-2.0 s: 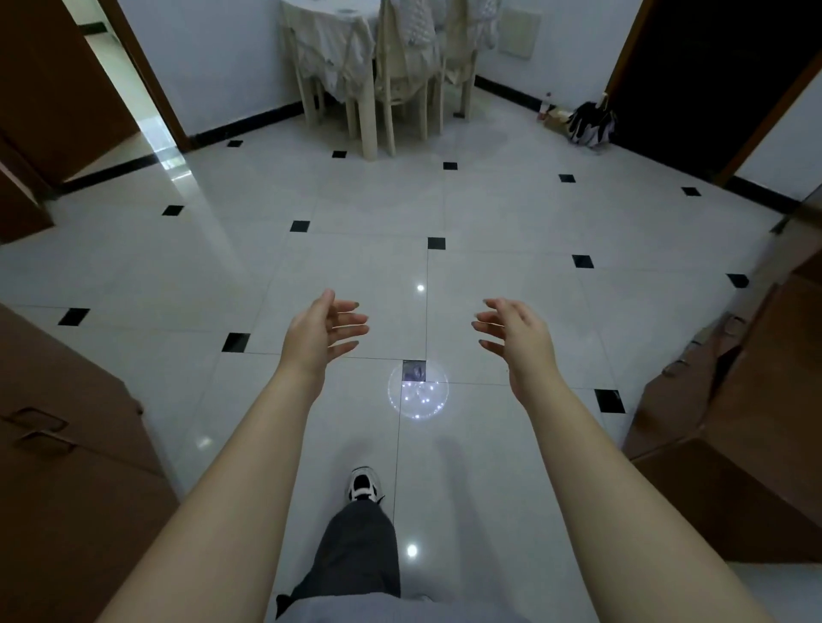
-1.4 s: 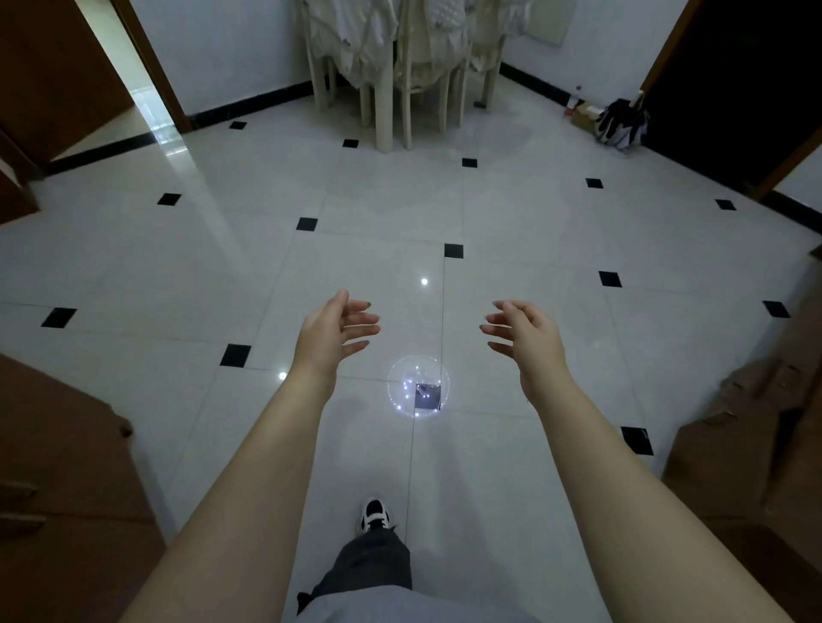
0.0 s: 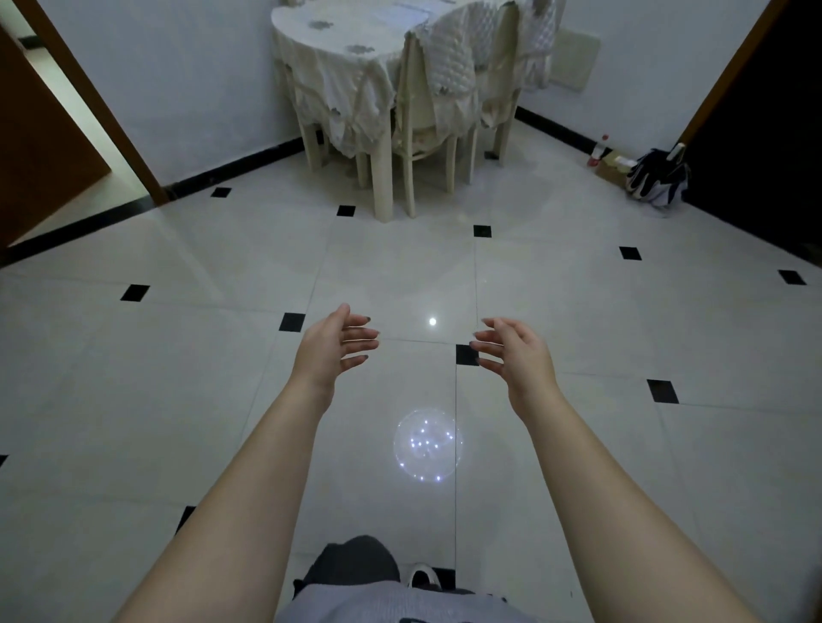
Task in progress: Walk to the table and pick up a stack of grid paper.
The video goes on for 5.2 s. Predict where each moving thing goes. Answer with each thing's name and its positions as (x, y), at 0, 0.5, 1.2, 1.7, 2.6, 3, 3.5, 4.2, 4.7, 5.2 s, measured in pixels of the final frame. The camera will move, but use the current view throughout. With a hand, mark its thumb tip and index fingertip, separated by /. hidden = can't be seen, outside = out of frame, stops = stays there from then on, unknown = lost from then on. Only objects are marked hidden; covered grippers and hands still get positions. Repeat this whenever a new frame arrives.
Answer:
left hand: (347, 306)/(371, 322) (345, 214)/(362, 226) (362, 115)/(374, 126) (380, 58)/(390, 70) (371, 7)/(380, 14) outside outside (406, 26)/(402, 15) (406, 29)/(404, 23) (403, 22)/(402, 29)
right hand: (496, 324)/(483, 322) (452, 229)/(443, 230) (442, 131)/(436, 132) (449, 72)/(444, 73) (424, 15)/(420, 14) outside outside (407, 26)/(412, 18) (403, 28)/(407, 26) (409, 28)/(408, 31)

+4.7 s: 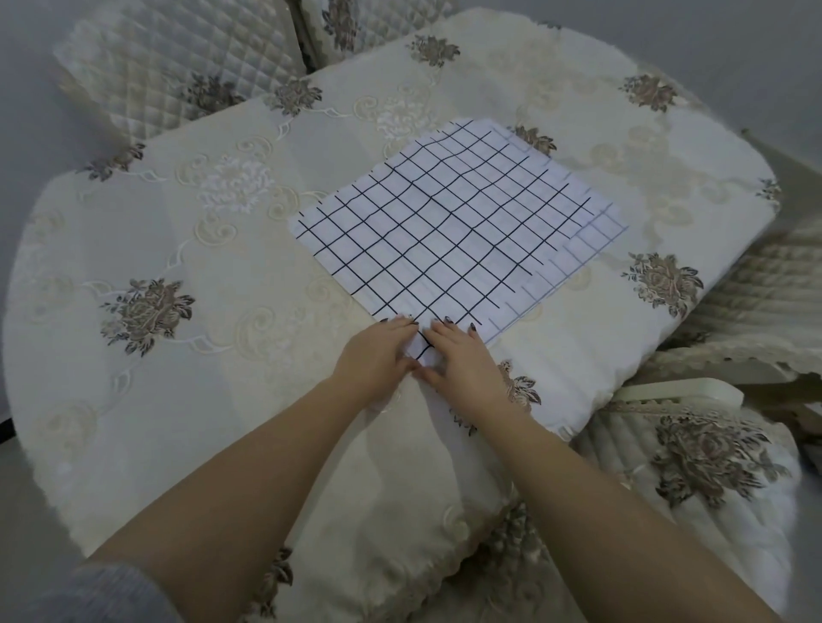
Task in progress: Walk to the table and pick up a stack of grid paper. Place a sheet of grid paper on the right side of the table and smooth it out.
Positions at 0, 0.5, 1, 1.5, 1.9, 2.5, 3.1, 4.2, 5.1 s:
white sheet with black grid lines: (446, 231) (442, 233) (442, 226) (449, 237) (461, 225) (427, 214) (416, 230) (394, 319) (396, 349)
left hand: (418, 352)/(415, 312) (411, 346)/(406, 358) (436, 312)/(423, 321) (377, 286)/(366, 295) (309, 244)/(307, 261) outside outside (198, 229)/(209, 230) (266, 397)/(266, 393)
right hand: (411, 359)/(423, 322) (428, 360)/(426, 351) (454, 308)/(445, 313) (537, 234)/(528, 240) (661, 145)/(648, 147) outside outside (560, 225)/(547, 227) (513, 388)/(523, 382)

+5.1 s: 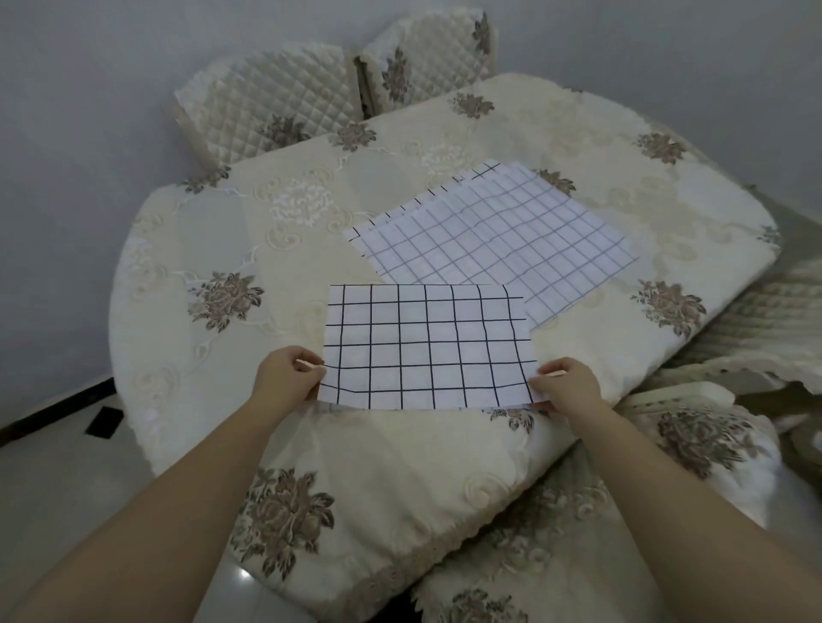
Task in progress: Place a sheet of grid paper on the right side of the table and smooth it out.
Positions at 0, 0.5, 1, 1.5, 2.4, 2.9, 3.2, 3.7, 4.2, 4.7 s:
white sheet with black grid lines: (428, 347) (429, 347) (427, 345) (429, 347) (429, 345) (430, 346) (433, 347) (438, 347) (545, 338) outside
left hand: (321, 370)/(321, 367) (321, 341)/(322, 340) (412, 316)/(406, 285) (379, 324)/(349, 296) (383, 362)/(364, 334) (315, 338)/(318, 336) (341, 344)/(335, 348) (354, 346)/(347, 345) (441, 311)/(430, 306) (729, 391)/(730, 388)
right hand: (531, 383)/(540, 377) (528, 356)/(538, 351) (421, 312)/(424, 287) (472, 319)/(491, 294) (462, 364)/(482, 332) (538, 334)/(541, 347) (520, 341)/(531, 352) (528, 344)/(536, 353) (674, 364)/(675, 368) outside

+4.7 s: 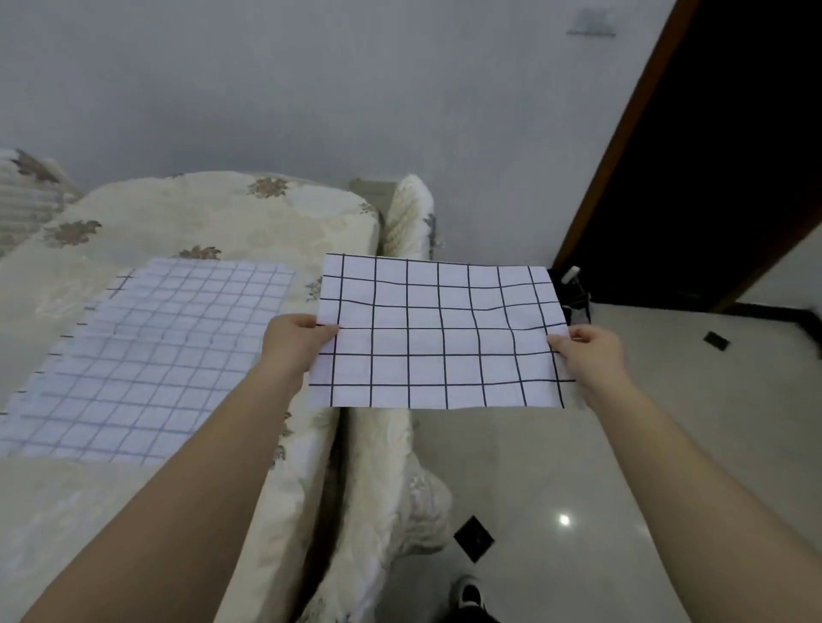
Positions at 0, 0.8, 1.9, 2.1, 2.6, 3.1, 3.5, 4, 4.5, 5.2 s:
white sheet with black grid lines: (442, 334) (609, 315) (531, 194) (514, 179) (462, 142) (395, 139) (330, 141) (277, 145) (223, 168) (205, 185)
left hand: (338, 329)/(335, 327) (525, 307)/(519, 307) (482, 193)/(480, 195) (469, 179)/(466, 181) (430, 149)/(429, 154) (375, 153)/(375, 155) (316, 159)/(316, 159) (270, 170)/(269, 167) (238, 189)/(240, 186) (250, 198)/(250, 198)
right hand: (545, 337)/(550, 341) (694, 322)/(701, 323) (582, 192)/(584, 194) (561, 175)/(563, 177) (493, 132)/(495, 132) (414, 127)/(417, 124) (343, 122)/(343, 125) (284, 125)/(284, 125) (208, 151)/(211, 148) (161, 175)/(162, 169)

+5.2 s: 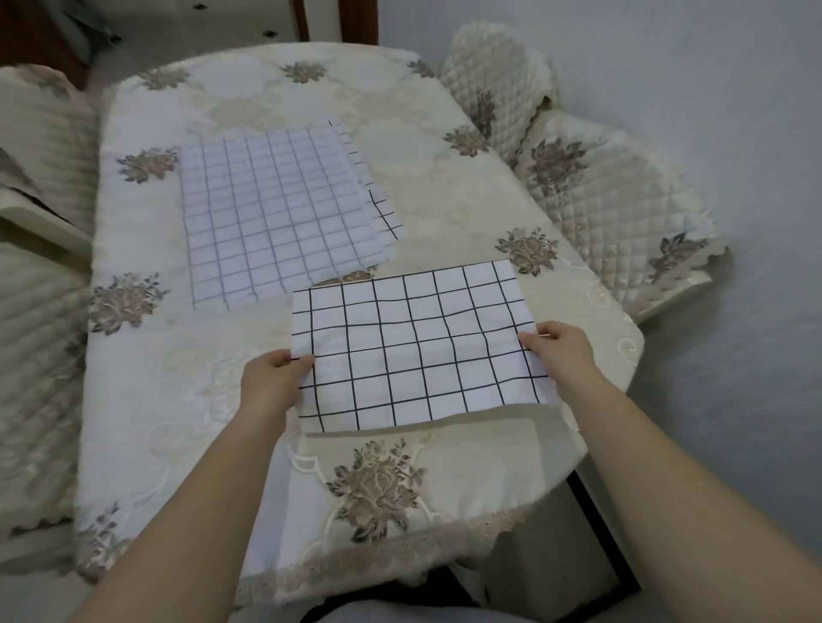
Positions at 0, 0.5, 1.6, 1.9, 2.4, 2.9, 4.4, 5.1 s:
white sheet with black grid lines: (417, 344) (445, 309) (476, 261) (482, 260) (508, 240) (516, 255) (510, 260) (508, 263)
left hand: (315, 356)/(315, 356) (353, 320)/(353, 322) (423, 288)/(425, 294) (438, 293)/(437, 296) (503, 286)/(501, 286) (509, 281)/(513, 284) (467, 271)/(457, 278) (462, 278)/(460, 289)
right hand: (517, 335)/(523, 339) (537, 296)/(540, 298) (536, 220)/(541, 224) (555, 217)/(550, 222) (553, 250)/(543, 294) (552, 274)/(552, 278) (557, 244)/(558, 246) (553, 248)/(558, 252)

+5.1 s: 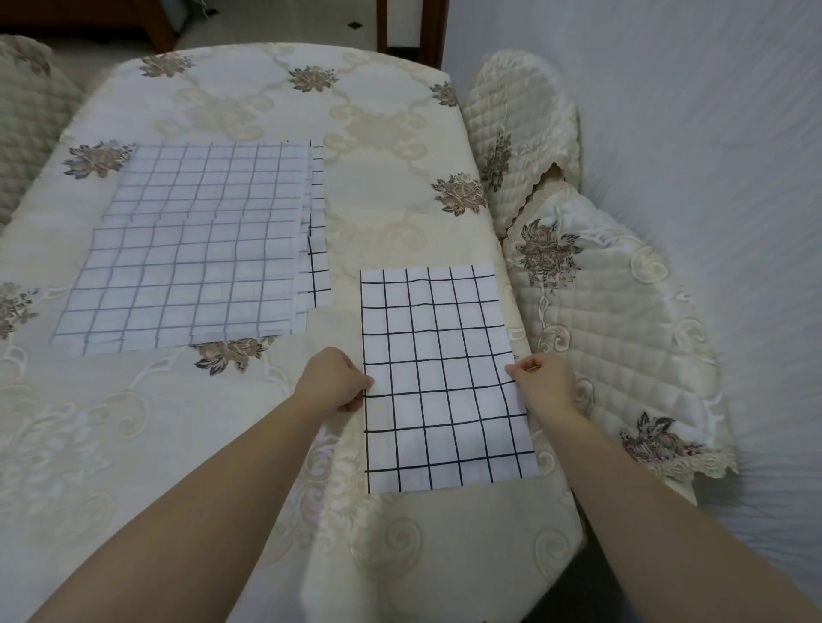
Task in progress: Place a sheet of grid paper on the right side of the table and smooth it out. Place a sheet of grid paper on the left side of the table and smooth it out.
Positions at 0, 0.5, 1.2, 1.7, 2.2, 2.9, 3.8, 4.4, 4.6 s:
left hand: (368, 380)/(361, 394) (378, 328)/(377, 331) (411, 317)/(389, 287) (412, 413)/(400, 388) (417, 428)/(378, 390) (192, 414)/(233, 407) (3, 394)/(32, 391) (101, 338)/(117, 308) (109, 333)/(118, 334)
right hand: (507, 365)/(512, 373) (475, 330)/(478, 317) (453, 311)/(465, 285) (428, 401)/(438, 372) (469, 416)/(489, 385) (357, 368)/(348, 369) (207, 390)/(196, 381) (210, 333)/(222, 313) (194, 332)/(209, 304)

